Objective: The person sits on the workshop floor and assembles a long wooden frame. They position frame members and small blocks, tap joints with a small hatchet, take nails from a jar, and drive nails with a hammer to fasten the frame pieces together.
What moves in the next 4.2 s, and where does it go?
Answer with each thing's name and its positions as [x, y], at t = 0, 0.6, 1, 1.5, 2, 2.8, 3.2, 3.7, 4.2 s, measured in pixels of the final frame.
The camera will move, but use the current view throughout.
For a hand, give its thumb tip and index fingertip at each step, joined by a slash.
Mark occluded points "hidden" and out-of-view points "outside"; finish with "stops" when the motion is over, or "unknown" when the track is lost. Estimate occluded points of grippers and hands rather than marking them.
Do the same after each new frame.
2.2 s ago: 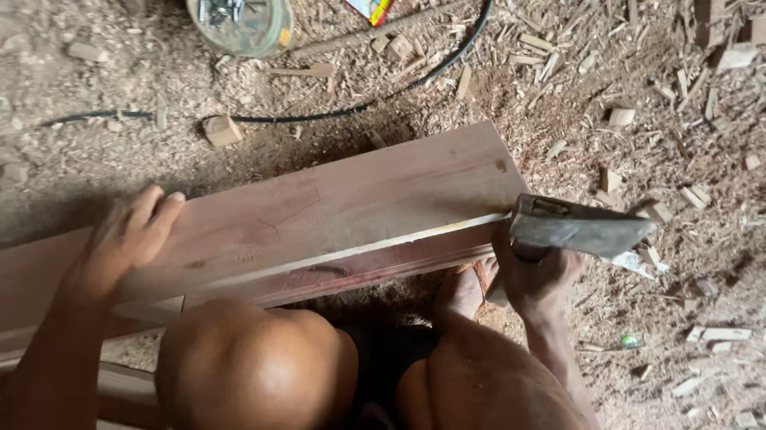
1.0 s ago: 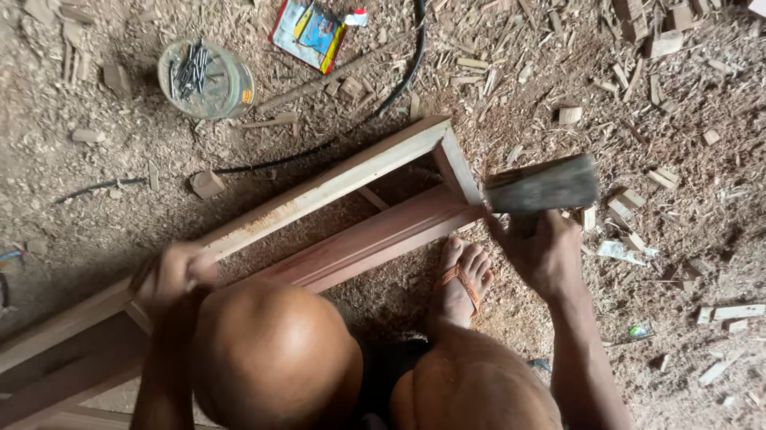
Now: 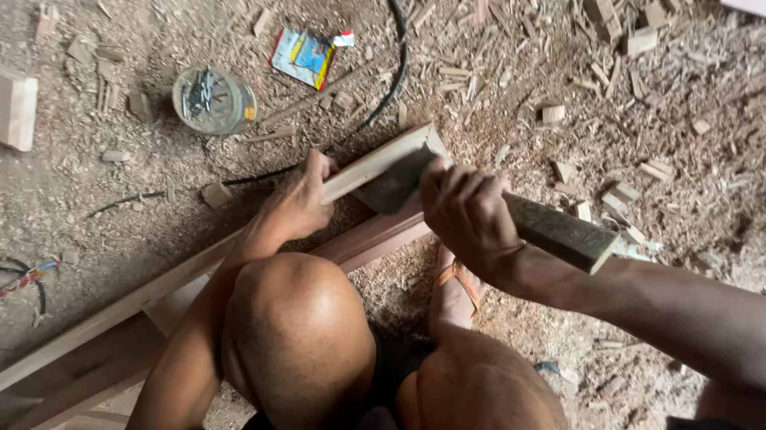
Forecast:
long wooden frame: [281, 239] [280, 235] [315, 229] [395, 202] [392, 195] [378, 203] [369, 210] [324, 222] [328, 227]
small hatchet: [467, 203] [467, 207] [534, 219] [550, 244] [538, 213] [510, 150] [491, 156] [491, 206] [481, 211]
left hand: [325, 196]/[320, 168] [324, 195]/[321, 171] [291, 146]/[293, 167] [437, 107]/[437, 105] [444, 122]/[435, 123] [445, 127]/[438, 127] [438, 130]/[430, 132] [430, 216]/[371, 147] [427, 207]/[385, 149]
right hand: [440, 193]/[448, 169] [444, 193]/[449, 166] [519, 230]/[524, 228] [536, 250]/[534, 256] [523, 214]/[520, 218] [496, 140]/[489, 150] [482, 151]/[476, 163] [485, 195]/[479, 169] [453, 194]/[458, 160]

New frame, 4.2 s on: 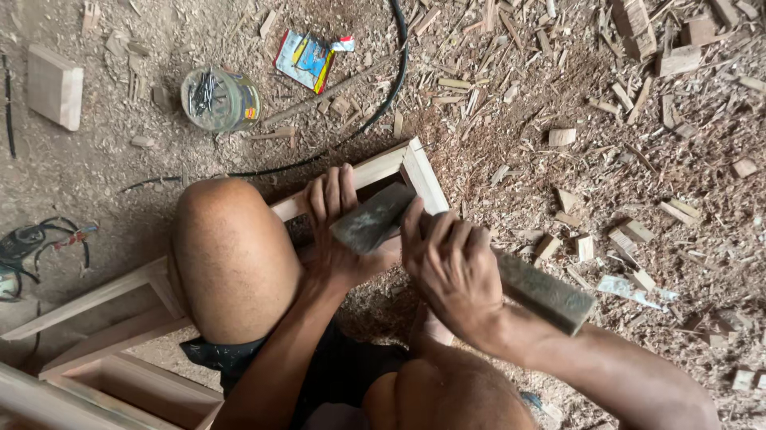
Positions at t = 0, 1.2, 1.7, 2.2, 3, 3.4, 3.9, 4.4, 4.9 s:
long wooden frame: [299, 239] [310, 241] [308, 235] [308, 236] [309, 234] [313, 232] [313, 231] [310, 236] [308, 234]
small hatchet: [443, 245] [505, 210] [499, 191] [460, 233] [494, 188] [482, 173] [523, 175] [461, 190] [522, 191]
left hand: [400, 229]/[355, 171] [464, 229]/[374, 151] [458, 239]/[382, 153] [454, 233]/[380, 159] [459, 234]/[381, 154] [456, 235]/[387, 158] [453, 236]/[386, 157] [452, 233]/[386, 157] [444, 229]/[377, 158]
right hand: [418, 223]/[424, 190] [483, 201]/[486, 209] [476, 189]/[482, 190] [466, 238]/[448, 198] [474, 186]/[476, 195] [468, 170]/[471, 178] [490, 165]/[484, 179] [468, 174]/[464, 186] [480, 164]/[477, 174]

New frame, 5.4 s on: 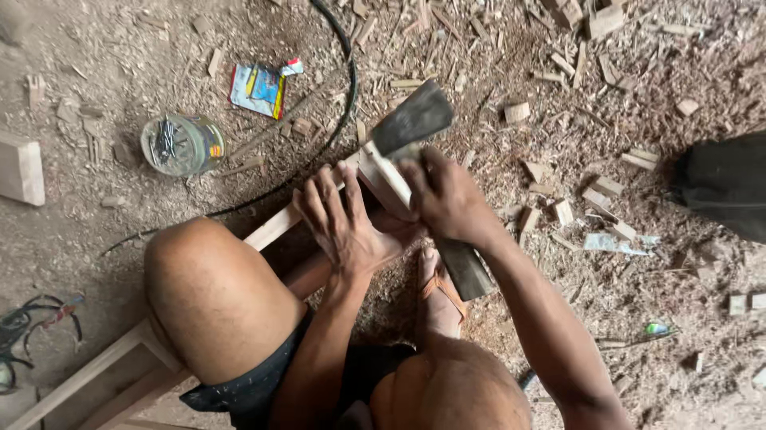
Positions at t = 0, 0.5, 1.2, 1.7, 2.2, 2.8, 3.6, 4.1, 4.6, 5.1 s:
long wooden frame: [293, 253] [293, 251] [289, 251] [296, 244] [302, 251] [262, 275] [255, 288] [244, 294] [244, 292] [237, 288]
small hatchet: [421, 173] [447, 162] [435, 160] [462, 189] [545, 231] stops
wooden-handled hammer: hidden hidden hidden hidden outside [681, 128] [431, 146] [429, 157] [421, 161] [451, 177]
left hand: [425, 219]/[345, 163] [423, 217]/[342, 162] [425, 219]/[340, 160] [417, 224]/[343, 162] [417, 232]/[356, 173] [403, 234]/[327, 166] [392, 238]/[322, 175] [377, 243]/[321, 178] [380, 245]/[315, 196] [285, 225]/[280, 219]
right hand: [422, 166]/[418, 166] [429, 153]/[427, 169] [411, 162]/[405, 162] [441, 189]/[449, 179] outside [661, 129]/[687, 128] [440, 148]/[437, 155] [418, 174]/[417, 151] [422, 176]/[421, 154] [452, 200]/[456, 175]

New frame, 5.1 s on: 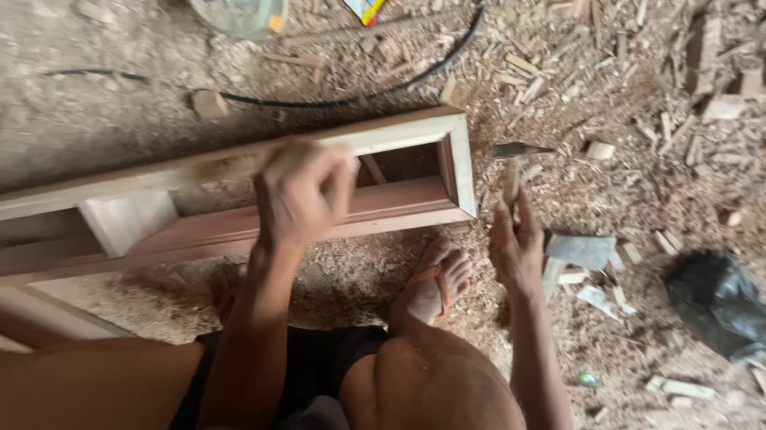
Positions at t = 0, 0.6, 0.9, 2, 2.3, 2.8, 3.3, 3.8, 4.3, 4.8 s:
long wooden frame: [227, 203] [227, 203] [227, 203] [334, 181] [329, 176] [332, 172] [323, 166] [303, 184] [304, 216] [301, 213]
wooden-handled hammer: [512, 185] [535, 203] [539, 203] [516, 250] [521, 249] [522, 225] [509, 223] [525, 236] [459, 263] [493, 255]
thin steel nail: hidden hidden hidden [481, 203] [471, 202] [473, 204] [465, 205] [456, 205] stops
left hand: [340, 158]/[336, 148] outside outside [489, 211]/[482, 206] [476, 210]/[467, 203] [478, 214]/[468, 211] [469, 211]/[465, 206] [420, 240]/[450, 172] [409, 253]/[442, 169] [402, 236]/[440, 169]
right hand: [502, 207]/[511, 184] [519, 226]/[530, 207] [521, 227]/[538, 209] [502, 280]/[526, 252] [510, 282]/[529, 254] [544, 272]/[540, 236] [527, 269]/[520, 233] [517, 274]/[528, 244] [486, 307]/[472, 278] [487, 295]/[504, 265]

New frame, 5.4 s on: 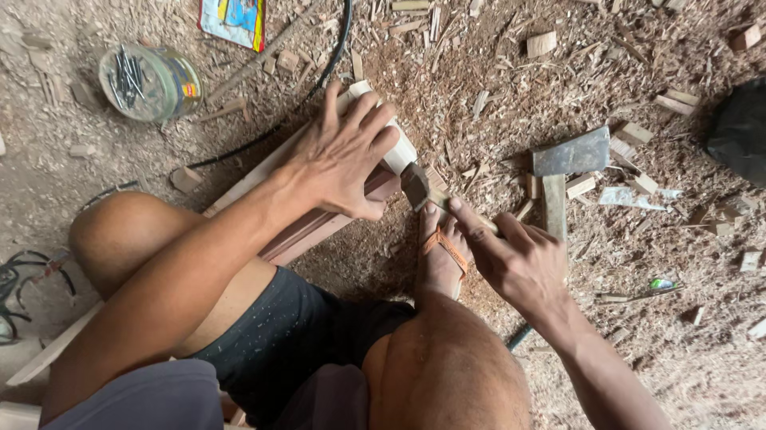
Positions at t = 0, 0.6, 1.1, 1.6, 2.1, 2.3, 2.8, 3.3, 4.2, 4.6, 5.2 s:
long wooden frame: [287, 233] [286, 234] [287, 234] [294, 231] [290, 233] [292, 234] [291, 235] [291, 234] [272, 238] [236, 226] [238, 231]
wooden-handled hammer: [440, 201] [433, 206] [466, 176] [487, 144] [448, 176] [534, 138] [444, 186] [546, 131] [456, 182] [537, 133] [428, 190]
left hand: [373, 210]/[381, 133] [372, 208]/[386, 136] [375, 210]/[384, 132] [374, 211]/[381, 131] [373, 217]/[379, 134] [373, 220]/[378, 138] [374, 218]/[381, 138] [372, 218]/[379, 139] [374, 216]/[367, 119] [364, 218]/[298, 105] [363, 223]/[300, 112]
right hand: [473, 236]/[457, 205] [473, 236]/[452, 209] [481, 220]/[483, 182] [515, 193]/[506, 158] [502, 197]/[487, 165] [530, 192]/[532, 153] [493, 204]/[485, 176] [497, 204]/[504, 165] [479, 220]/[475, 183] [502, 194]/[490, 185] [447, 230]/[449, 189]

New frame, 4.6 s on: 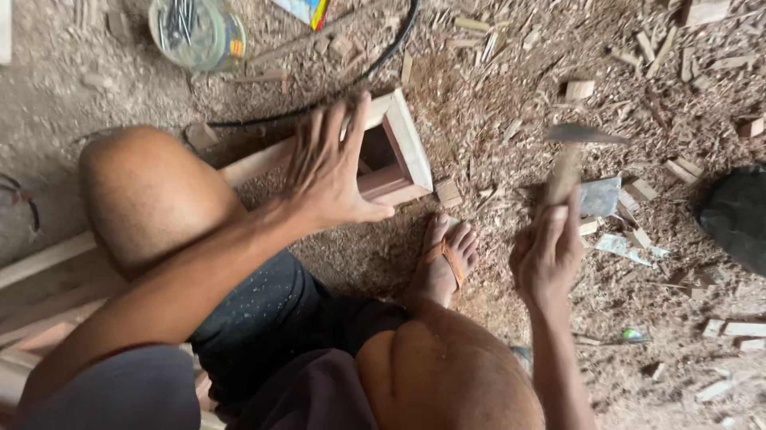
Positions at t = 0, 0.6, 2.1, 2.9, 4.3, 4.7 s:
long wooden frame: [257, 191] [257, 197] [160, 213] [236, 217] [167, 187] [167, 187]
wooden-handled hammer: [565, 170] [453, 199] [514, 146] [484, 208] [449, 208] [450, 207]
left hand: [384, 213]/[356, 88] [382, 218]/[356, 95] [155, 326]/[162, 320] [292, 218]/[295, 213] [163, 41]/[155, 38] [183, 49]/[173, 52]
right hand: [522, 219]/[508, 209] [463, 241]/[474, 203] [493, 175]/[496, 165] [512, 220]/[502, 228] [441, 225]/[436, 228] [440, 226]/[443, 212]

